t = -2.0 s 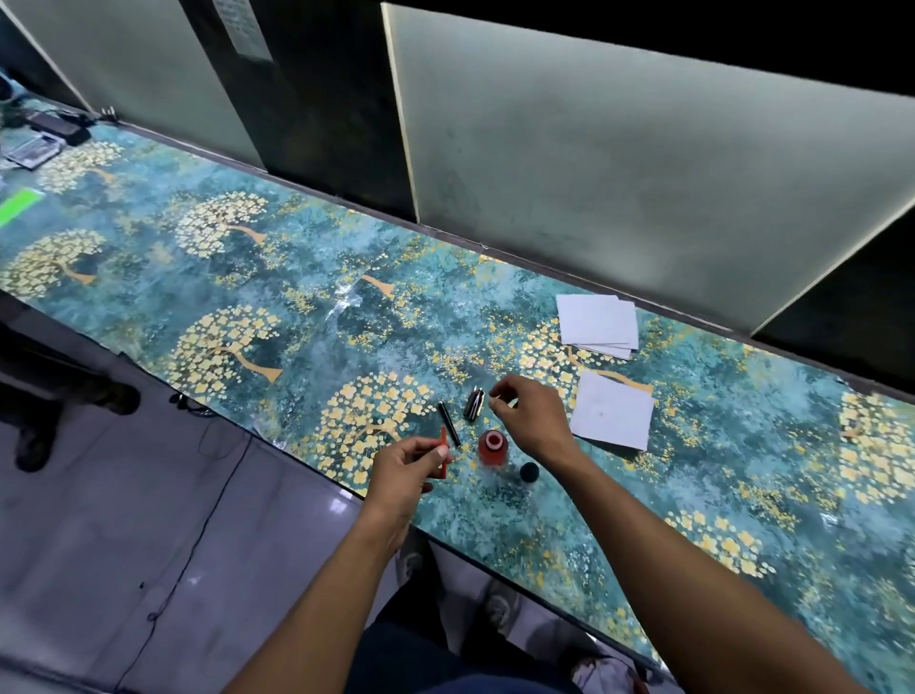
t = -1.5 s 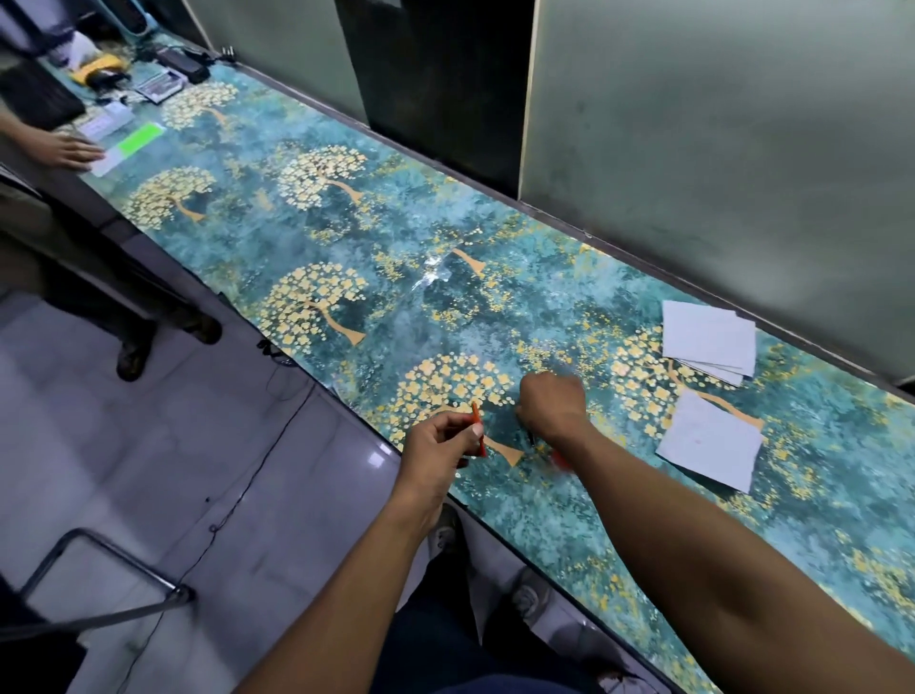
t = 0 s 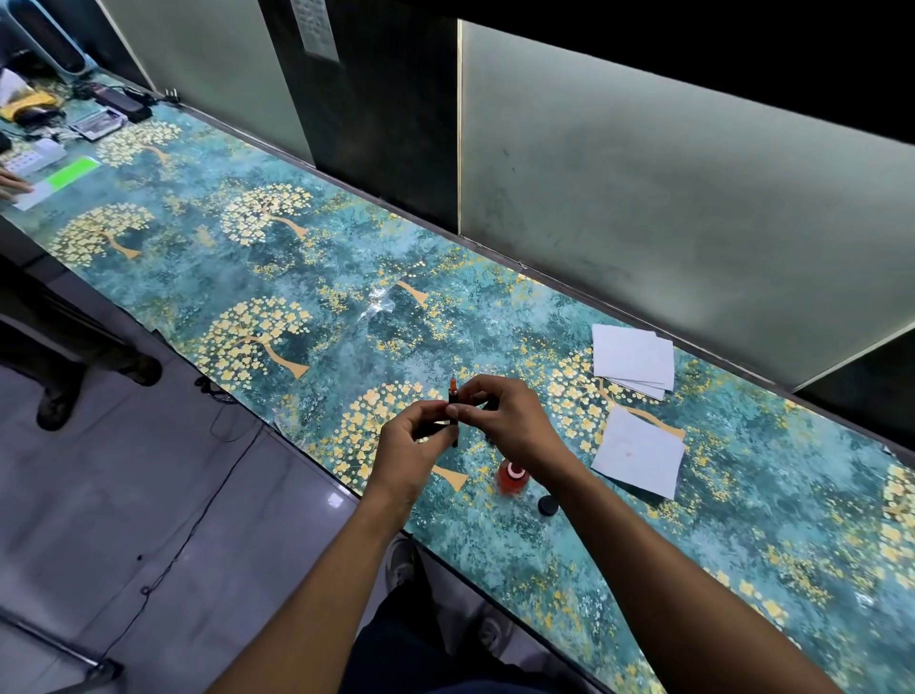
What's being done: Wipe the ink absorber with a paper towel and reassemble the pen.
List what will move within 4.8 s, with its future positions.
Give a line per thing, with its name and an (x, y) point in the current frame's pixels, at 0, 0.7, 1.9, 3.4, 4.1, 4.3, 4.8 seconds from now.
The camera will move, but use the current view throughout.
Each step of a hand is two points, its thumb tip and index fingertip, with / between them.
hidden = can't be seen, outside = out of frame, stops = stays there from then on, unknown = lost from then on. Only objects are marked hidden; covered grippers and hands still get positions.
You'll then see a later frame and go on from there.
red ink absorber: (453, 386) (419, 385) (455, 392) hidden hidden hidden hidden
black pen barrel: (453, 421) (421, 417) (446, 418) (457, 441) stops
black pen grip section: hidden (498, 418) (462, 367) (464, 416) (473, 415) stops
left hand: (455, 428)/(454, 408) (429, 433)/(426, 415) (444, 434)/(443, 422) (458, 455)/(454, 442) stops
right hand: (450, 410)/(455, 405) (501, 406)/(508, 409) (470, 359)/(472, 356) (470, 405)/(468, 405) (465, 400)/(484, 408) (466, 397)/(472, 402) (472, 402)/(474, 405)

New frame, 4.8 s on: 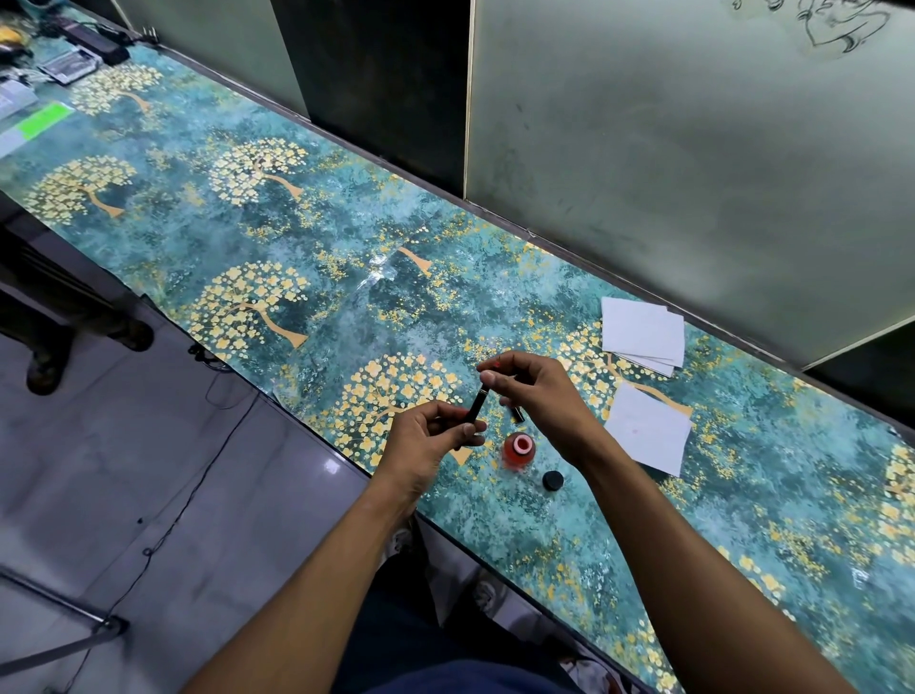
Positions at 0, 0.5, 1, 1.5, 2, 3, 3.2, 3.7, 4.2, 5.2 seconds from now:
black pen barrel: (472, 416) (473, 418) (479, 417) (482, 416) (495, 412) (472, 408) (478, 407) (476, 403) (486, 402) (500, 412)
black pen grip section: (485, 389) (487, 392) (494, 391) (497, 390) (512, 379) (485, 382) (490, 381) hidden hidden hidden
black and silver pen cap: (515, 414) (515, 414) (515, 414) (515, 414) (515, 414) (515, 342) (512, 340) (492, 361) (499, 366) (510, 388)
left hand: (473, 430)/(470, 419) (471, 432)/(471, 422) (477, 431)/(474, 421) (480, 430)/(479, 421) (488, 426)/(488, 417) (466, 430)/(464, 424) (469, 430)/(466, 423) (471, 420)/(467, 415) (483, 419)/(477, 413) (495, 429)/(487, 429)
right hand: (482, 378)/(484, 380) (482, 383)/(503, 388) (489, 379)/(505, 389) (499, 382)/(505, 387) (529, 363)/(525, 384) (523, 344)/(518, 325) (520, 341)/(515, 321) (501, 359)/(493, 340) (507, 364)/(501, 345) (548, 488)/(556, 468)

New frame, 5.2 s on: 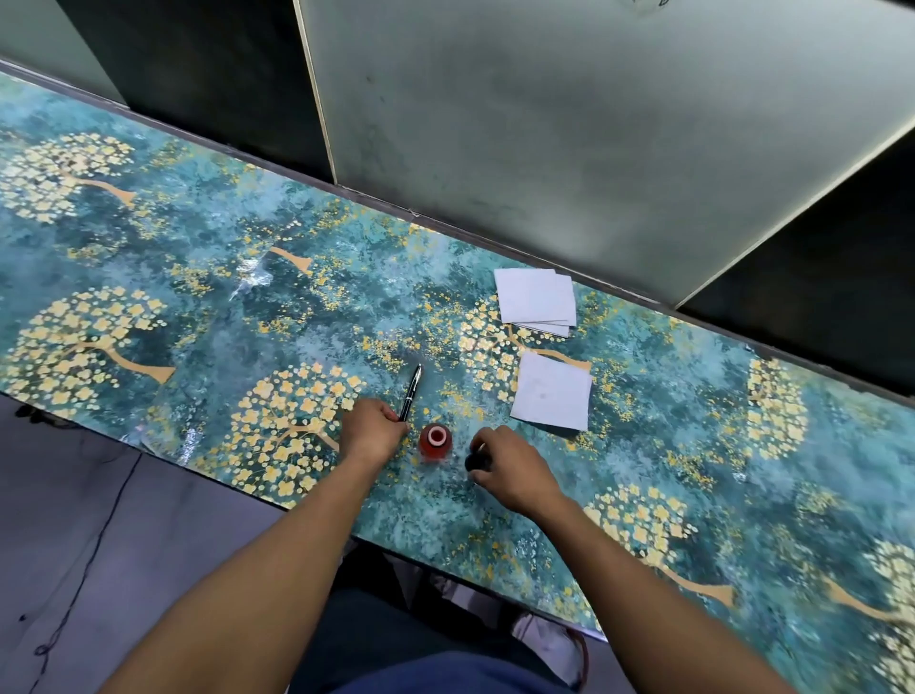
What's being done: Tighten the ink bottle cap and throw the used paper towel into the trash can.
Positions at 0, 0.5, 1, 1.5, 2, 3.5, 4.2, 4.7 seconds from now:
black ink bottle cap: (478, 461) (469, 430) (439, 432) stops
left hand: (408, 425)/(399, 428) (409, 437)/(406, 418) (434, 452)/(436, 422) (432, 451)/(436, 423) (436, 451)/(436, 423) (434, 452)/(437, 429) (439, 454)/(436, 425) (436, 458)/(433, 422)
right hand: (471, 472)/(475, 450) (467, 439)/(462, 421) (440, 441)/(427, 425) (434, 442)/(438, 427) (425, 447)/(443, 427) (439, 441)/(441, 423) (436, 451)/(448, 430) (552, 421)/(572, 423)

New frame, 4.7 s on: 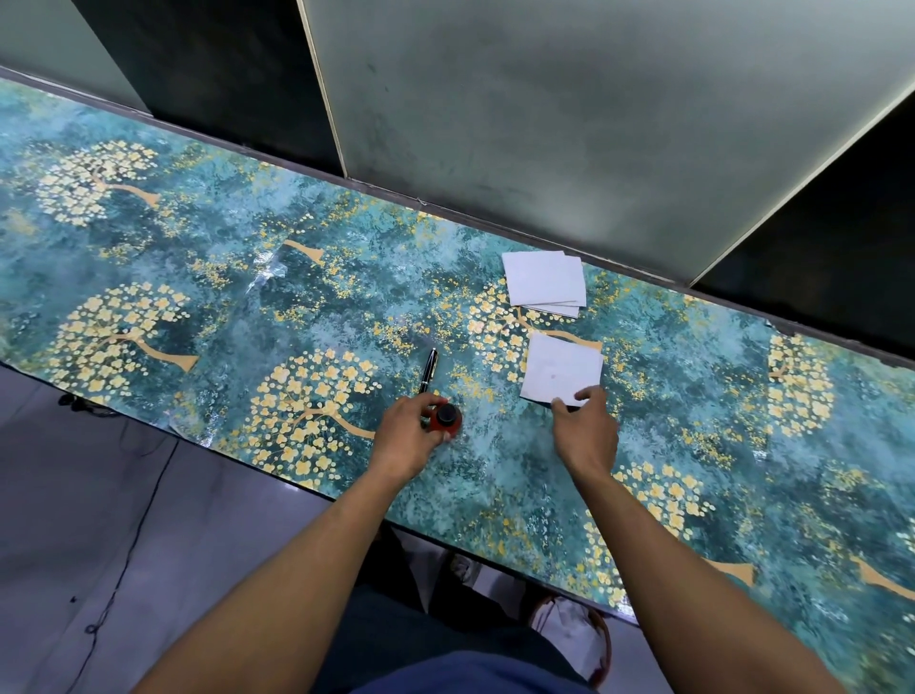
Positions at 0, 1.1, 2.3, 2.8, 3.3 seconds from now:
used white paper towel: (560, 371) (568, 447) outside outside outside
left hand: (445, 436)/(441, 402) (443, 471)/(423, 441) outside outside outside
right hand: (561, 399)/(581, 400) (590, 476)/(603, 460) outside outside outside

